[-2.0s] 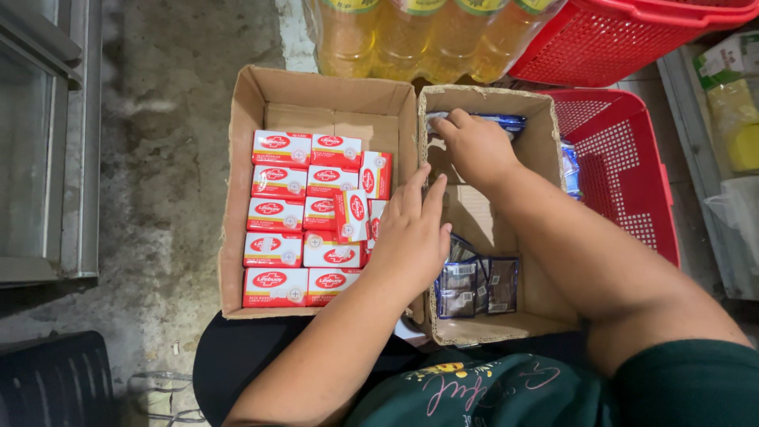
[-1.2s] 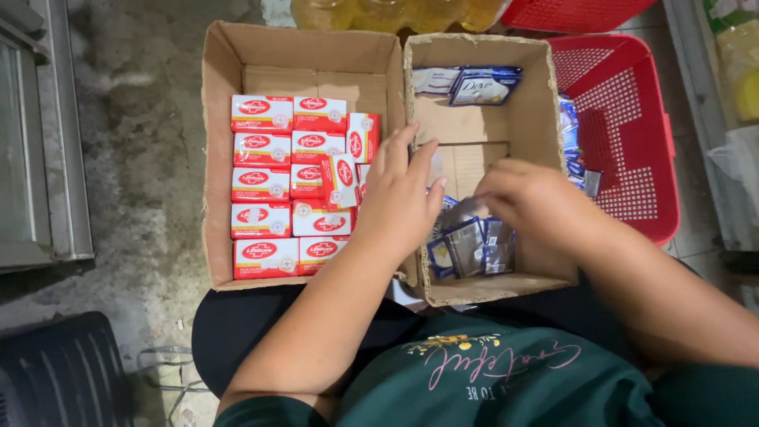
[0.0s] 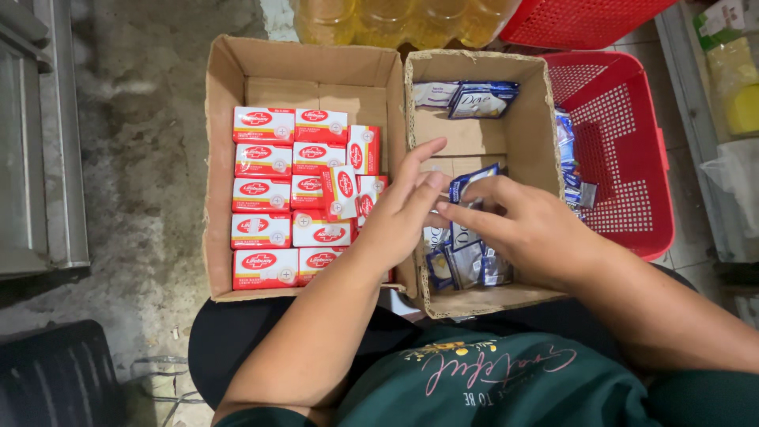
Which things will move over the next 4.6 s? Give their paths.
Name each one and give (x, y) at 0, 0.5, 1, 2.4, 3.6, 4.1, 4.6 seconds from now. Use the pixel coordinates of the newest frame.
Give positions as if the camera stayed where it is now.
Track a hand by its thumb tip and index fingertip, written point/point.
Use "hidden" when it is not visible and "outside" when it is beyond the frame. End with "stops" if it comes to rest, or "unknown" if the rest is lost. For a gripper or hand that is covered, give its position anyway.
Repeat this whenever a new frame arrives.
blue and white Dove sachet: (472, 187) (475, 125) (471, 109) (478, 111) hidden hidden hidden
blue and white Dove sachet: hidden hidden hidden (463, 188) (477, 109) (480, 106) (483, 111)
left hand: (434, 179)/(440, 146) (429, 170)/(419, 138) (402, 162)/(390, 129) (435, 183)/(415, 141) (431, 203)/(419, 137) stops
right hand: (480, 231)/(445, 210) (505, 123)/(501, 118) (495, 96)/(500, 98) (502, 221)/(506, 214) (513, 116)/(504, 105) (500, 103)/(500, 96) (480, 243)/(464, 233)

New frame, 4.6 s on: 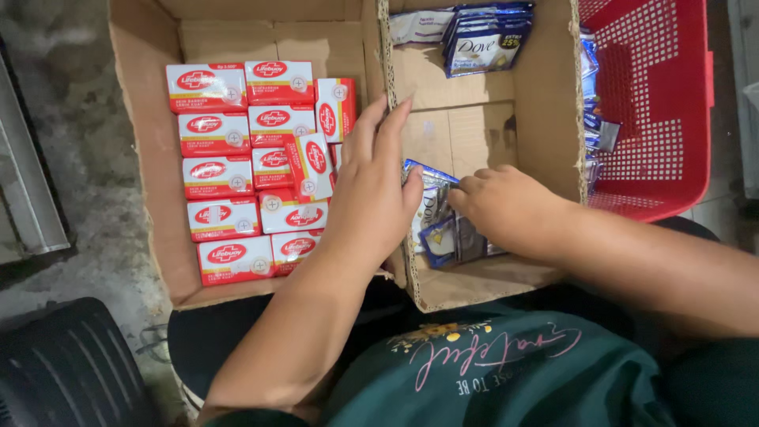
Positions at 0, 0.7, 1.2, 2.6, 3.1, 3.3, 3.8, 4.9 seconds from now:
blue and white Dove sachet: (470, 237) (466, 168) (459, 184) (481, 54) (481, 54) (481, 54) (481, 54) hidden
blue and white Dove sachet: (442, 241) (442, 241) (442, 241) (442, 241) (448, 248) (452, 253) (455, 154) (475, 59)
left hand: (417, 175)/(403, 100) (436, 172)/(426, 134) (424, 173)/(441, 130) (376, 134)/(382, 91) (381, 140)/(386, 95) (379, 142)/(386, 99) (441, 174)/(427, 155) (439, 193)/(438, 127)
right hand: (476, 215)/(460, 202) (519, 195)/(515, 184) (467, 237)/(430, 224) (481, 137)/(477, 112) (467, 249)/(451, 221) (461, 248)/(453, 232) (478, 165)/(488, 122) (499, 58)/(504, 29)

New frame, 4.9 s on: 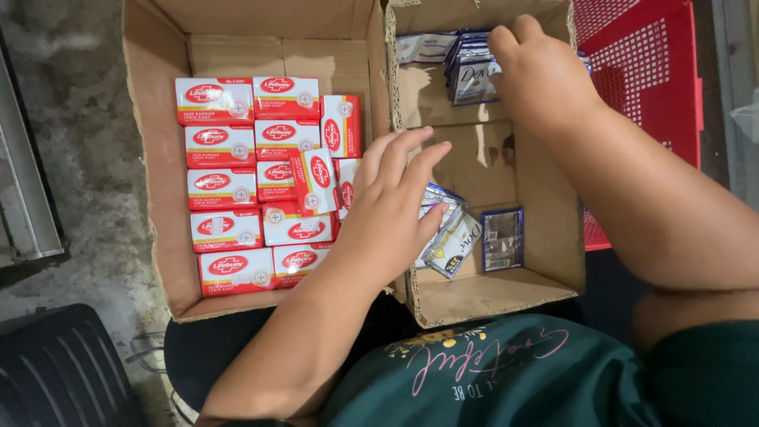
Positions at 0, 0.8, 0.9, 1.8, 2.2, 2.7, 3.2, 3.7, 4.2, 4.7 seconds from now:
silver Dove sachet: (454, 244) (454, 244) (454, 244) (464, 185) (483, 91) (475, 82) (481, 86) (481, 86) (481, 86) hidden
silver Dove sachet: hidden hidden hidden (425, 248) (425, 248) (425, 248) (430, 239) (445, 235) (468, 122) (473, 87)
left hand: (444, 210)/(445, 147) (440, 209)/(442, 149) (441, 209)/(443, 149) (449, 194)/(438, 176) (440, 212)/(415, 132) (436, 207)/(414, 128) (430, 197)/(422, 152) (437, 217)/(429, 203) (433, 205)/(422, 153) (434, 202)/(425, 149)
right hand: (500, 81)/(506, 53) (484, 147)/(468, 110) (477, 178)/(465, 151) (487, 202)/(488, 178) (515, 87)/(515, 74) (494, 94)/(501, 65) (432, 219)/(433, 202) (458, 212)/(457, 196) (499, 127)/(502, 113) (488, 87)/(485, 62)

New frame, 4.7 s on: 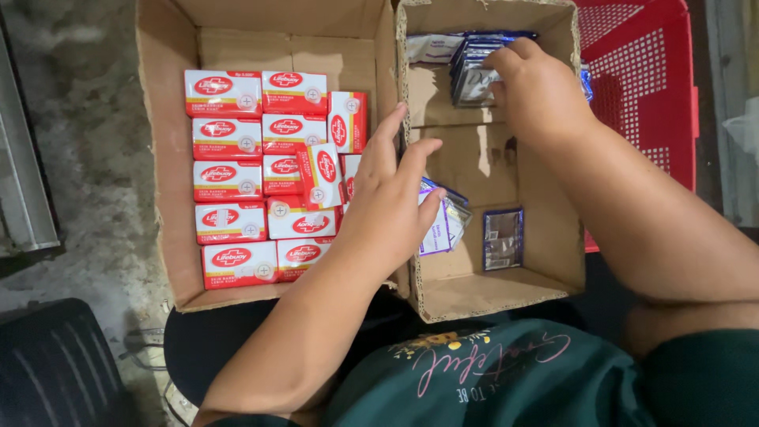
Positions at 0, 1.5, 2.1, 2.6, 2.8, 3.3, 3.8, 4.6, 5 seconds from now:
white and purple sachet: (435, 227) (423, 58) (433, 62) stops
silver Dove sachet: hidden (445, 221) (444, 219) (454, 186) (479, 154) (451, 180) (483, 85) (488, 97) (488, 97)
silver Dove sachet: hidden hidden hidden (446, 227) (446, 227) (446, 227) (446, 227) (445, 223) (455, 197)
left hand: (441, 198)/(436, 144) (436, 196)/(426, 149) (419, 191)/(429, 153) (449, 195)/(419, 137) (457, 195)/(433, 168) (430, 200)/(436, 182) (426, 192)/(432, 172) (420, 192)/(429, 168) (459, 194)/(427, 150)
right hand: (494, 87)/(491, 63) (440, 66)/(440, 55) (440, 193)/(436, 158) (478, 180)/(478, 166) (496, 166)/(491, 144) (485, 177)/(457, 158) (513, 98)/(507, 90) (453, 226)/(446, 181) (490, 190)/(491, 179)

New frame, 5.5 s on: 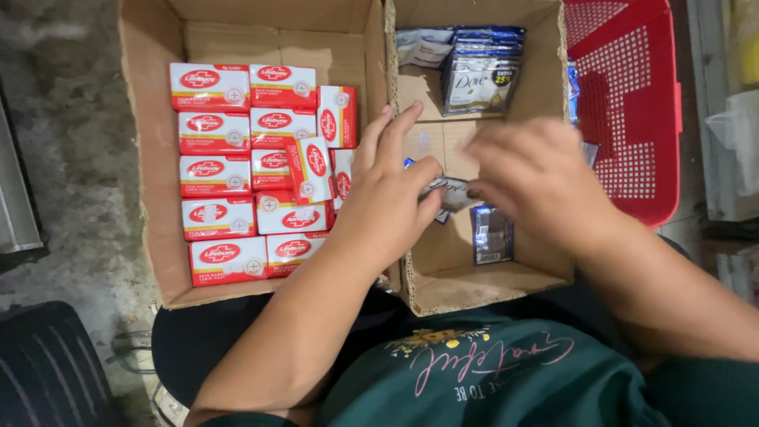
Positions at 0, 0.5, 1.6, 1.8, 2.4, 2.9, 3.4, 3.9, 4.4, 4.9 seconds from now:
silver Dove sachet: (452, 192) (477, 86) stops
blue and white Dove sachet: (427, 196) (427, 196) (427, 196) (427, 196) (435, 186) (469, 111) (469, 106) (476, 103) stops
blue and white Dove sachet: (492, 234) (492, 234) (492, 234) (492, 234) (492, 234) (492, 234) (492, 234) (490, 234) (468, 207) (464, 175)
left hand: (439, 196)/(432, 179) (441, 197)/(432, 149) (441, 193)/(433, 150) (441, 194)/(432, 152) (417, 189)/(430, 146) (414, 190)/(432, 149) (414, 188)/(431, 147) (417, 186)/(431, 150) (448, 193)/(439, 181) (451, 196)/(431, 172)
right hand: (477, 184)/(467, 150) (508, 103)/(505, 90) (481, 145)/(465, 121) (474, 165)/(458, 144) (447, 205)/(428, 191) (492, 109)/(503, 95) (494, 122)/(504, 96) (494, 212)/(478, 202) (497, 198)/(491, 190) (493, 164)/(498, 147)

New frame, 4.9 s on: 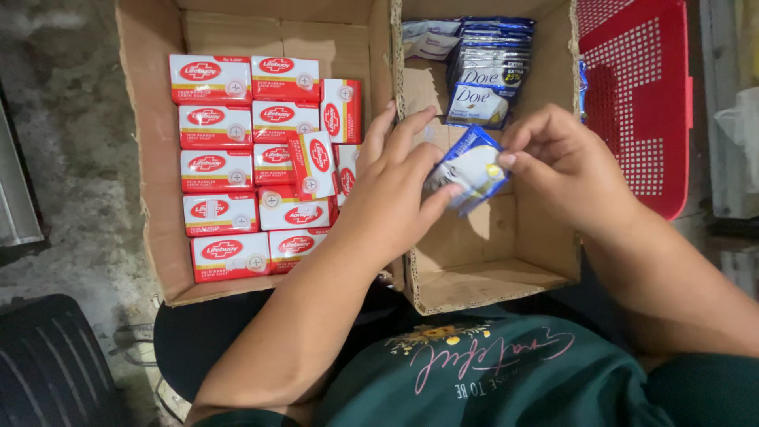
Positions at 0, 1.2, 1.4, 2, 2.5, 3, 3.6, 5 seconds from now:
blue and white Dove sachet: (468, 170) (470, 116) (471, 113) (479, 106) (498, 101) stops
left hand: (456, 191)/(435, 167) (443, 193)/(443, 169) (442, 192)/(442, 168) (443, 191)/(444, 167) (451, 185)/(451, 168) (436, 185)/(437, 167) (442, 183)/(443, 166) (429, 182)/(433, 157)
right hand: (499, 159)/(505, 142) (489, 159)/(479, 123) (486, 184)/(454, 133) (489, 175)/(458, 119) (639, 112)/(629, 107) (519, 154)/(561, 87) (517, 140)/(521, 114) (486, 162)/(501, 109)

